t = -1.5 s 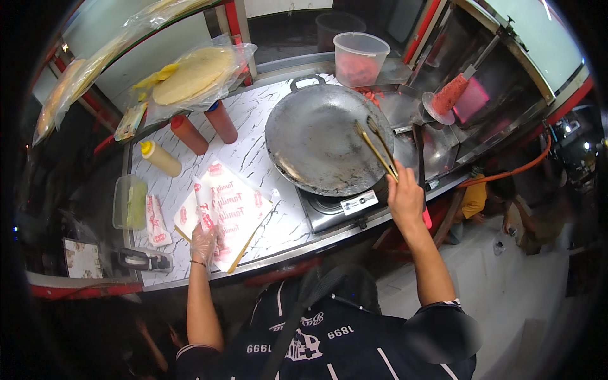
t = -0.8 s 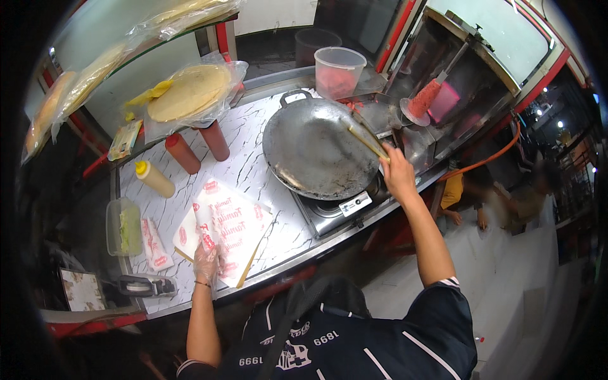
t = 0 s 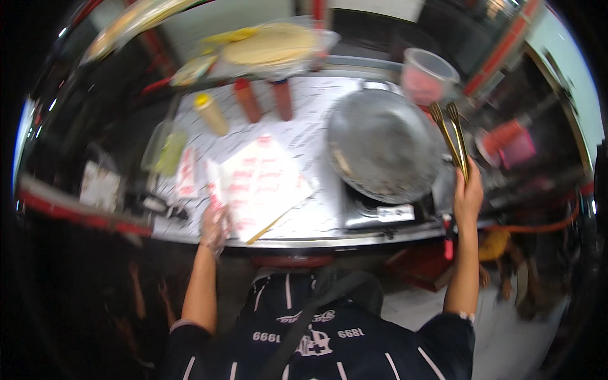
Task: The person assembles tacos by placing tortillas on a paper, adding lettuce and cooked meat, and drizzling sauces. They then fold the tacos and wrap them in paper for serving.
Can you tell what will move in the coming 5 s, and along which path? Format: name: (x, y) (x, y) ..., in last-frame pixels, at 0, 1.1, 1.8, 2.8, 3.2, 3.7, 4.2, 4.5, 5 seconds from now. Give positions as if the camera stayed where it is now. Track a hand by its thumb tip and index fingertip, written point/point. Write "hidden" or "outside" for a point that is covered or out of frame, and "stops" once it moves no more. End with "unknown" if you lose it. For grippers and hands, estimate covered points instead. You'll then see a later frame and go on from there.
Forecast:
brass tongs: (452, 138) (271, 181) stops
taco wrapped in printed paper: (215, 190) (151, 203) (182, 192) (234, 211) (240, 212) (243, 208) (240, 211) (244, 197) (241, 194)
left hand: (226, 207)/(226, 206) (151, 224)/(153, 219) (175, 218)/(183, 217) (227, 224)/(228, 216) (234, 229)/(232, 237) (233, 224)/(231, 231) (257, 242)/(248, 213) stops
right hand: (456, 170)/(463, 155) (181, 219)/(185, 219) (175, 209)/(190, 206) (239, 224)/(230, 212) (245, 226)/(255, 234) (237, 213)/(238, 196) (231, 196)/(234, 189) (177, 219)/(183, 213) (213, 213)/(215, 211)

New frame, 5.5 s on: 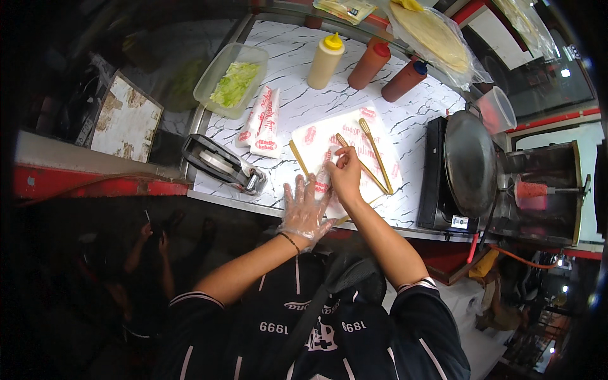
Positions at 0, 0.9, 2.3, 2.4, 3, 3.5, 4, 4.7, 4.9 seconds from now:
taco wrapped in printed paper: (325, 176) hidden (264, 119) stops
round tortilla: (430, 36) (430, 36) (429, 35) (430, 34) (471, 156) (478, 168) stops
white plastic carrier bag: hidden hidden hidden hidden hidden hidden hidden (160, 146) (279, 270)
left hand: (332, 220)/(329, 187) (305, 95)/(299, 80) (429, 1)/outside (429, 5)/(428, 1) (504, 147)/(510, 142) (383, 161)/(370, 163) (263, 244)/(267, 244) (237, 317)/(229, 317) (292, 286)/(304, 266)
right hand: (327, 163)/(334, 155) (442, 242)/(450, 238) (461, 261)/(466, 259) (461, 261)/(465, 260) (455, 266)/(462, 265) (458, 253)/(463, 251) unknown

